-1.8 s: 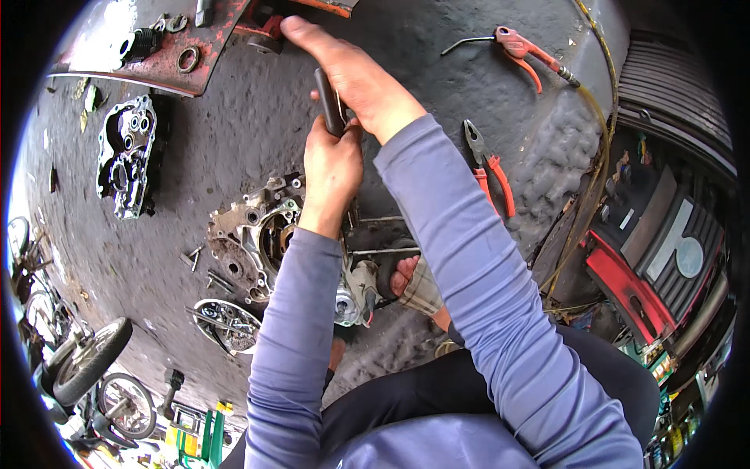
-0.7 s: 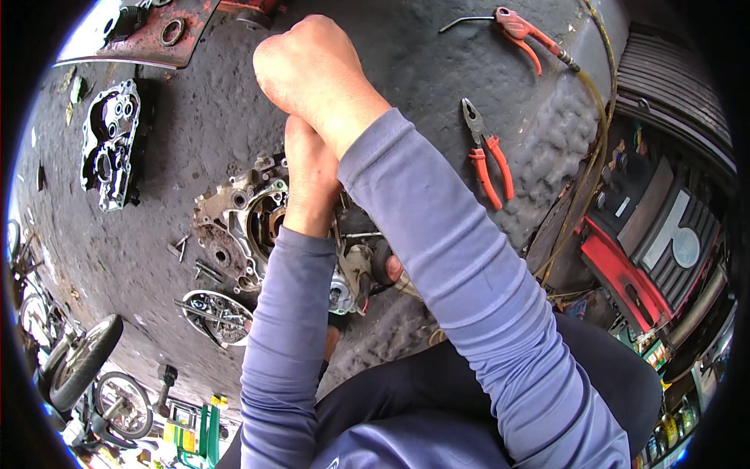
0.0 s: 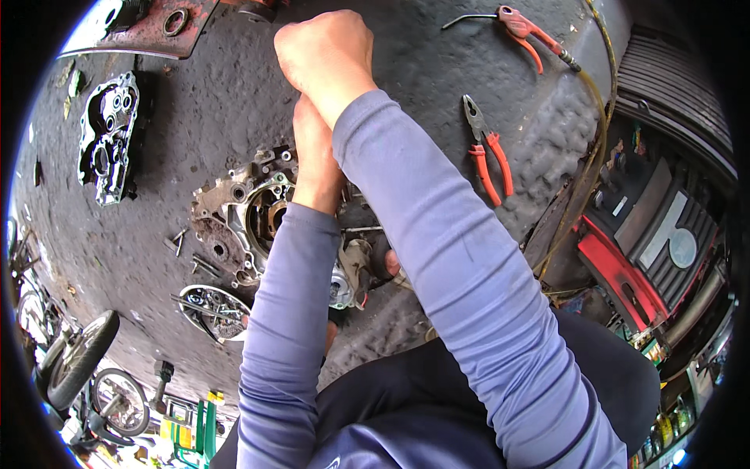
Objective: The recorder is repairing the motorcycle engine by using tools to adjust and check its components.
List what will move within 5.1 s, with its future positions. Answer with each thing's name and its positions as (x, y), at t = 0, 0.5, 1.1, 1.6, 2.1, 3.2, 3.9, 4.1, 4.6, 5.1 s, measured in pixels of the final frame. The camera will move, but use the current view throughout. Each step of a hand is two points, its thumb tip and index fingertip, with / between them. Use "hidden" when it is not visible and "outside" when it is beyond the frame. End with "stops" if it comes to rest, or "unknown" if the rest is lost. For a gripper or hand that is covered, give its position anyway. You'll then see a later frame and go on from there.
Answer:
metal locking pliers: (336, 147) (339, 141) (328, 98) (323, 99) (333, 99) (330, 99) (331, 101) (338, 98) (334, 123) (343, 121)
left hand: (359, 87)/(346, 75) (349, 89)/(340, 90) (345, 93)/(342, 98) (337, 96)/(341, 105) (343, 101)/(341, 104) (345, 103)/(341, 102) (353, 91)/(341, 91) (361, 92)/(344, 92) (364, 108)/(342, 83) (369, 103)/(350, 84)
right hand: (295, 38)/(301, 49) (291, 20)/(308, 41) (316, 28)/(334, 40) (320, 28)/(307, 43) (314, 35)/(311, 42) (318, 24)/(306, 40) outside/(325, 26) (327, 5)/(334, 24) (309, 50)/(324, 46) (306, 39)/(321, 35)

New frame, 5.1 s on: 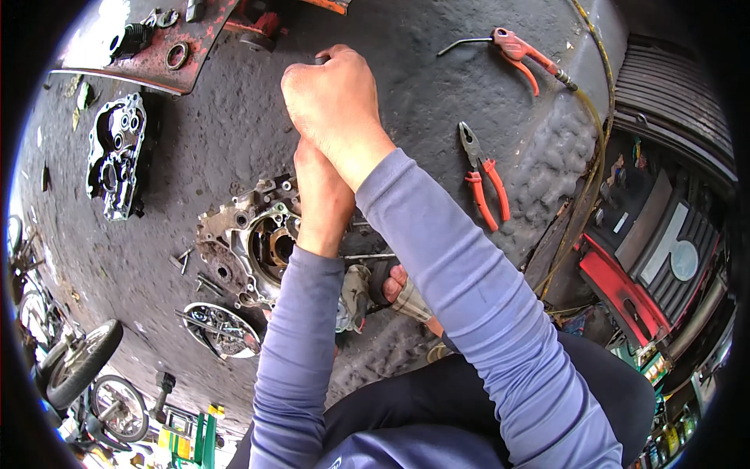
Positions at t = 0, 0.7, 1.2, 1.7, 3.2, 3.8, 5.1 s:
metal locking pliers: (337, 152) (338, 151) (343, 179) (354, 145) (261, 231) (292, 182) (274, 169)
left hand: (363, 135)/(345, 116) (360, 127)/(345, 121) (309, 204)/(271, 167) (305, 205)/(266, 173) (278, 237)/(253, 208) (281, 234)/(257, 205) (274, 138)/(262, 130)
right hand: (300, 73)/(316, 67) (302, 59)/(310, 66) (298, 63)/(311, 80) (310, 44)/(329, 61) (235, 140)/(258, 175) (247, 111)/(272, 130) (206, 114)/(226, 123)

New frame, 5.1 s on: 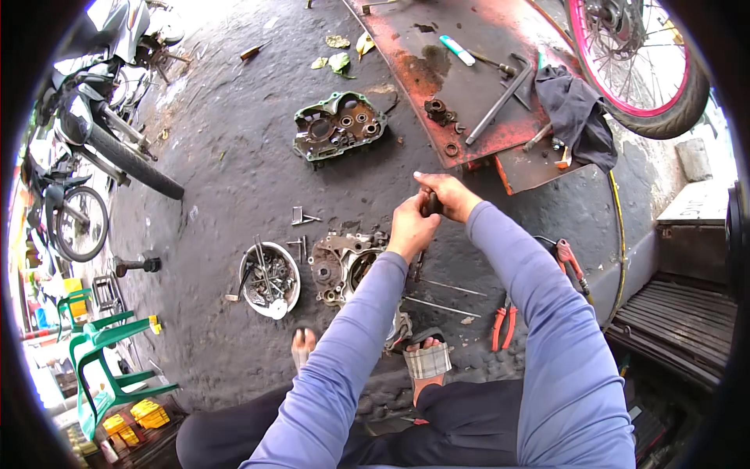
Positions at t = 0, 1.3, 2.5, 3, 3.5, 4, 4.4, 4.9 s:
metal locking pliers: (424, 229) (435, 240) (437, 245) (442, 248) (436, 237) (412, 220) (396, 219) (432, 228)
left hand: (439, 215)/(434, 206) (444, 241)/(432, 202) (439, 265)/(445, 232) (423, 252)/(452, 240) (429, 255)/(440, 225) (414, 230)/(414, 201) (386, 214)/(400, 190) (444, 240)/(441, 215)
right hand: (421, 173)/(423, 186) (450, 169)/(448, 184) (459, 185)/(452, 200) (476, 184)/(449, 190) (478, 185)/(457, 189) (441, 221)/(436, 230) (411, 278)/(421, 294) (433, 189)/(449, 172)

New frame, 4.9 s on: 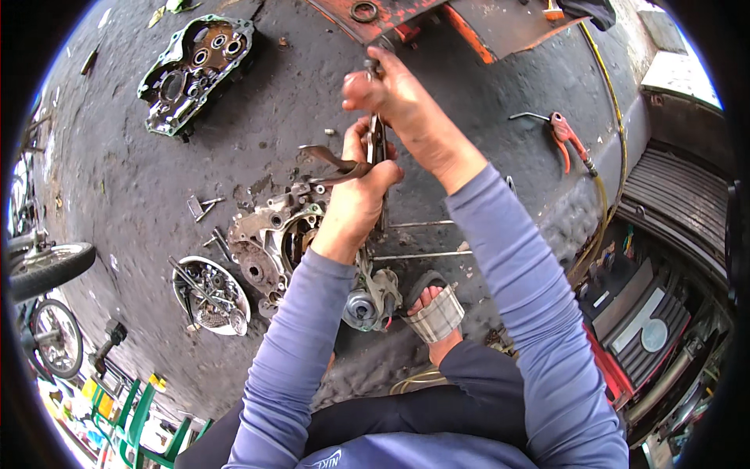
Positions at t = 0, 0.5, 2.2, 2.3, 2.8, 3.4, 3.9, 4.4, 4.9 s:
metal locking pliers: (375, 152) (381, 158) (381, 205) (385, 204) (383, 203) (384, 199) (385, 196) (391, 197) (382, 203)
left hand: (400, 164)/(381, 124) (417, 174)/(381, 131) (397, 139)/(391, 132) (405, 137)/(389, 126) (394, 125)/(380, 124) (399, 127)/(384, 124) (383, 107)/(392, 112) (405, 113)/(391, 118) (390, 114)/(382, 124)
right hand: (352, 94)/(372, 60) (388, 176)/(379, 68) (339, 86)/(343, 98) (343, 82)/(346, 99) (345, 75)/(352, 89) (334, 66)/(351, 79) (339, 76)/(357, 81) (347, 73)/(368, 76) (336, 69)/(369, 68)

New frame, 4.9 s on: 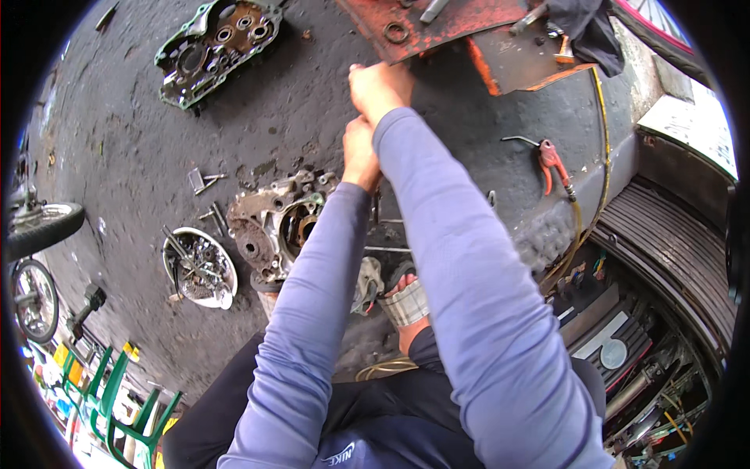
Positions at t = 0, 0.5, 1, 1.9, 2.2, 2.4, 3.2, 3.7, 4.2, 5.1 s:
metal locking pliers: (376, 197) (373, 192) (369, 163) (390, 149) (396, 167) (392, 169) (383, 181) (362, 198) (384, 166) (366, 184)
left hand: (397, 117)/(386, 123) (389, 120)/(378, 127) (333, 185)/(306, 160) (336, 194)/(320, 160) (339, 198)/(323, 164) (340, 201)/(323, 166) (336, 201)/(320, 166) (337, 198)/(320, 166) stops
right hand: (355, 67)/(384, 69) (349, 65)/(375, 61) (358, 81)/(359, 100) (384, 73)/(378, 97) (392, 80)/(391, 98) (389, 83)/(389, 103) (387, 84)/(387, 109) (395, 148)/(382, 158) (396, 75)/(390, 106) (401, 117)/(392, 148)

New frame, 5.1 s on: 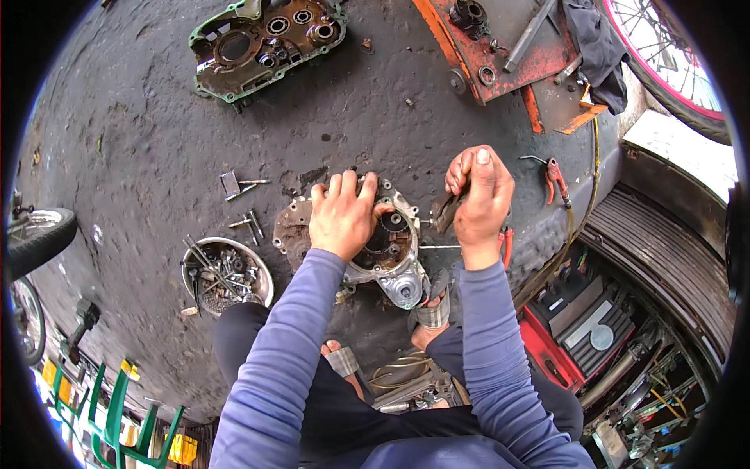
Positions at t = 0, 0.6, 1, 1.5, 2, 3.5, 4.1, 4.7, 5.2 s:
metal locking pliers: (448, 204) (447, 267) (441, 271) (444, 272) (421, 309) (439, 294) (441, 290) stops
left hand: (388, 204)/(372, 173) (386, 200)/(371, 169) (388, 195)/(372, 166) (391, 196)/(374, 164) (449, 317)/(419, 291) (480, 338)/(477, 333) (486, 334)/(472, 329) (496, 337)/(486, 328) (501, 333)/(488, 328)
right hand: (487, 152)/(469, 174) (451, 309)/(450, 304) (437, 307)/(438, 294) (425, 323)/(438, 302) (389, 318)/(419, 308) (483, 367)/(474, 354) (497, 336)/(480, 342) (480, 358)/(500, 324) (477, 364)/(494, 338)

